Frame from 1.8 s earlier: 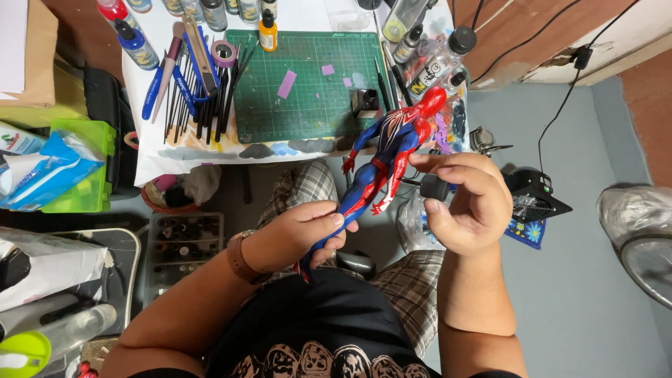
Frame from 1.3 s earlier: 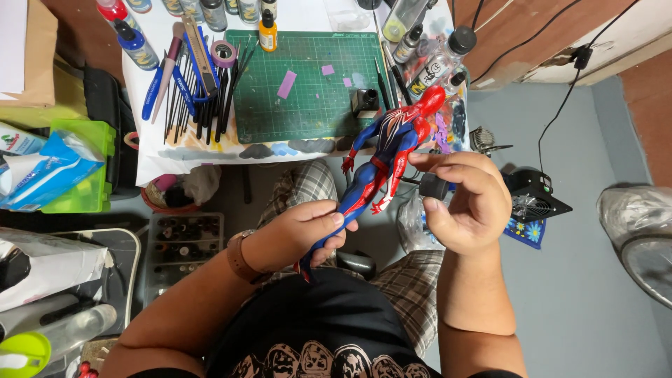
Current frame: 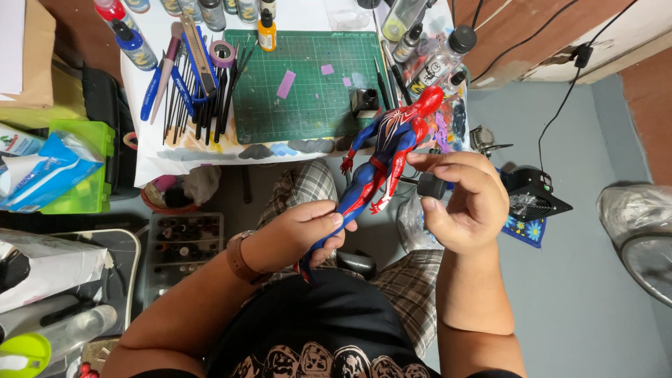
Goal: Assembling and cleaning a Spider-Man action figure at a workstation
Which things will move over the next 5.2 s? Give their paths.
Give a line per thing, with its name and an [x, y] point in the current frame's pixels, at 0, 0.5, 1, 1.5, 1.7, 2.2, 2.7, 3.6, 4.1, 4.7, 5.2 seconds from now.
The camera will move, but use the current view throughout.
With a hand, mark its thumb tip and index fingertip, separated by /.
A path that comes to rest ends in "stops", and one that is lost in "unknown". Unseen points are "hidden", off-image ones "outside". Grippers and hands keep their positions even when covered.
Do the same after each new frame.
red and blue Spider-Man figure: [381, 164] [382, 164] [378, 159] [379, 155] [379, 155] [379, 155] [379, 156] [378, 156] [377, 153] [376, 151] [382, 154]
black bottle cap with brush applicator: [430, 186] [434, 185] [441, 185] [439, 191] [438, 192] [434, 191] [433, 190] [435, 192] [439, 196] [456, 195] [460, 234]
left hand: [339, 221]/[350, 230] [339, 221]/[350, 230] [338, 214]/[341, 231] [341, 211]/[338, 231] [341, 210]/[338, 234] [343, 211]/[338, 235] [341, 212]/[338, 233] [342, 210]/[339, 233] [340, 212]/[334, 236] [339, 209]/[333, 234] [344, 211]/[338, 238]
right hand: [424, 198]/[439, 172] [428, 197]/[442, 171] [436, 196]/[450, 171] [432, 203]/[447, 176] [431, 204]/[447, 178] [426, 201]/[441, 178] [426, 201]/[440, 178] [429, 203]/[444, 178] [432, 208]/[447, 183] [453, 210]/[467, 182] [458, 253]/[481, 233]

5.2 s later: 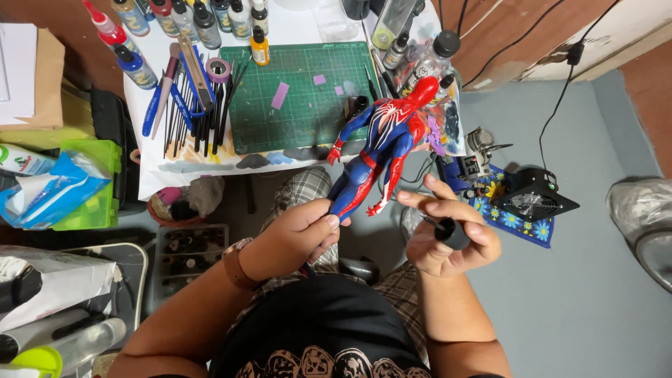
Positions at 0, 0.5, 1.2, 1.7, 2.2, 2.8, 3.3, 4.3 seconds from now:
red and blue Spider-Man figure: [372, 159] [373, 160] [373, 162] [374, 165] [377, 169] [364, 158] [261, 125] [348, 163]
black bottle cap with brush applicator: [449, 232] [445, 229] [453, 230] [444, 246] [446, 243] [481, 218] [356, 148] [411, 234]
left hand: [337, 215]/[332, 242] [337, 217]/[334, 240] [337, 217]/[333, 242] [338, 218]/[337, 239] [339, 220]/[341, 239] [329, 217]/[337, 232] [248, 194]/[265, 202] [313, 218]/[313, 237]
right hand: [448, 251]/[469, 231] [442, 248]/[466, 226] [453, 251]/[474, 231] [441, 263]/[468, 247] [445, 263]/[469, 246] [487, 237]/[503, 212] [359, 155]/[367, 136] [411, 256]/[428, 229]

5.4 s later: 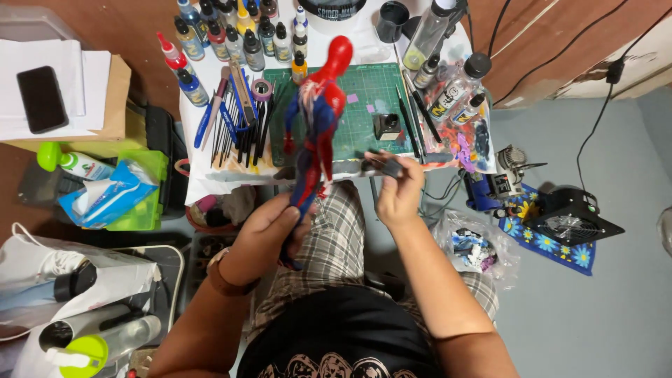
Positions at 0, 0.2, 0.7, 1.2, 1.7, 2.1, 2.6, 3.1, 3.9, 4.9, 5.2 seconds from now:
red and blue Spider-Man figure: [316, 142] [294, 138] [326, 150] [372, 171] [374, 174] [377, 174] [338, 162] [303, 147] [334, 142] [298, 137] [343, 149]
black bottle cap with brush applicator: [390, 167] [365, 154] [425, 186] [431, 246] [439, 249] [436, 247] [414, 177] [396, 158] [431, 169] [393, 121] hidden
left hand: [297, 207]/[311, 217] [280, 205]/[297, 208] [302, 207]/[316, 213] [339, 224]/[346, 238] [342, 225]/[349, 239] [343, 225]/[344, 241] [316, 216]/[324, 227] [288, 204]/[308, 208] [313, 207]/[342, 212] [285, 208]/[307, 209] [302, 223]/[317, 227]
right hand: [386, 176]/[393, 159] [361, 162]/[371, 147] [428, 202]/[441, 175] [428, 267]/[451, 245] [438, 269]/[460, 247] [435, 265]/[457, 244] [414, 189]/[426, 171] [403, 169]/[405, 149] [446, 175]/[427, 162] [389, 127]/[394, 104] [340, 214]/[343, 206]

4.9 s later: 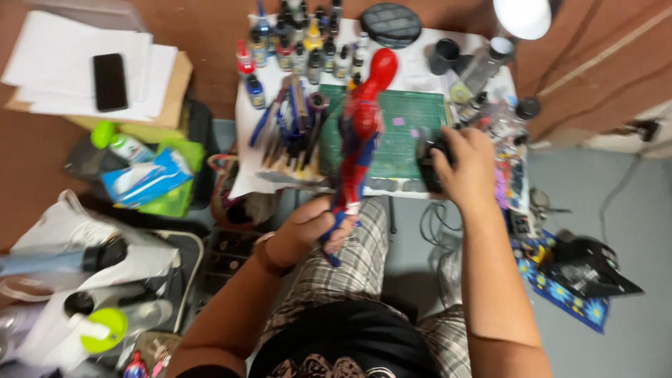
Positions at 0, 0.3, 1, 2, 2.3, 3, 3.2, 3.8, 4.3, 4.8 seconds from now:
red and blue Spider-Man figure: [358, 149] [398, 166] [417, 166] [415, 158] [422, 168] [426, 170] stops
white wet wipe: hidden hidden hidden [112, 204] [322, 235] [341, 174] [336, 173] [337, 163] [337, 162] [402, 203]
left hand: [337, 213]/[354, 218] [354, 229]/[366, 236] [247, 168]/[249, 164] [29, 197]/[39, 206] [348, 216]/[339, 212] [385, 208]/[420, 202] [388, 208]/[423, 201] [394, 203]/[419, 199] [391, 199]/[428, 195] [383, 199]/[428, 193]
right hand: [434, 152]/[443, 131] [381, 227]/[384, 220] [383, 215]/[390, 217] [390, 206]/[403, 218] [404, 216]/[423, 233] [404, 220]/[414, 234] [403, 220]/[414, 233] [406, 221]/[420, 238] [405, 221]/[416, 236] [403, 223]/[414, 238]

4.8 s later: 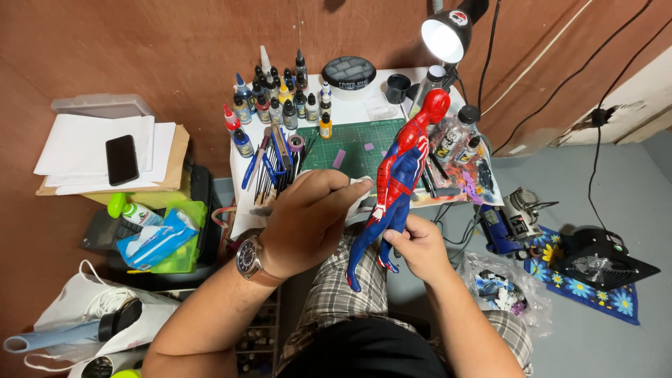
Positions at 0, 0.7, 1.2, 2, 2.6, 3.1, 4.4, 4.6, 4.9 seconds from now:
white wet wipe: [355, 197] [300, 171] [297, 169] [305, 170] [307, 168] [307, 165] [296, 168] [301, 168] [306, 170]
left hand: [342, 198]/[371, 184] [365, 204]/[372, 196] [367, 199]/[367, 192] [368, 207]/[371, 201] [364, 203]/[372, 199] [370, 203]/[374, 200] [369, 204]/[370, 199] [369, 206]/[374, 198] [378, 210]/[381, 205]
right hand: [385, 232]/[398, 243] [386, 231]/[399, 243] [386, 231]/[398, 242] [385, 231]/[398, 242] [386, 230]/[401, 243] [386, 232]/[400, 243] [389, 233]/[387, 235] [389, 235]/[387, 233] [394, 237]/[393, 232]

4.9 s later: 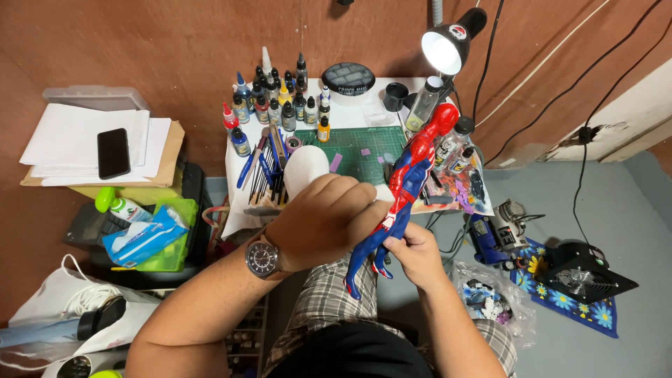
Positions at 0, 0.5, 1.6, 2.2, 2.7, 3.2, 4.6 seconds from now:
red and blue Spider-Man figure: [402, 195] [405, 198] [407, 199] [406, 198] [404, 197] [403, 197] [424, 198]
white wet wipe: [308, 168] [306, 164] [320, 176] [319, 176] [321, 174] [322, 174] [300, 165]
left hand: [377, 210]/[380, 206] [367, 203]/[379, 200] [383, 229]/[384, 225] [380, 225]/[385, 221] [381, 224]/[381, 219] [376, 225]/[376, 222] [284, 146]/[289, 133]
right hand: [388, 241]/[386, 235] [387, 240]/[383, 239] [388, 245]/[389, 247] [387, 243]/[389, 246] [387, 241]/[392, 246] [386, 239]/[396, 248] [405, 239]/[406, 231]

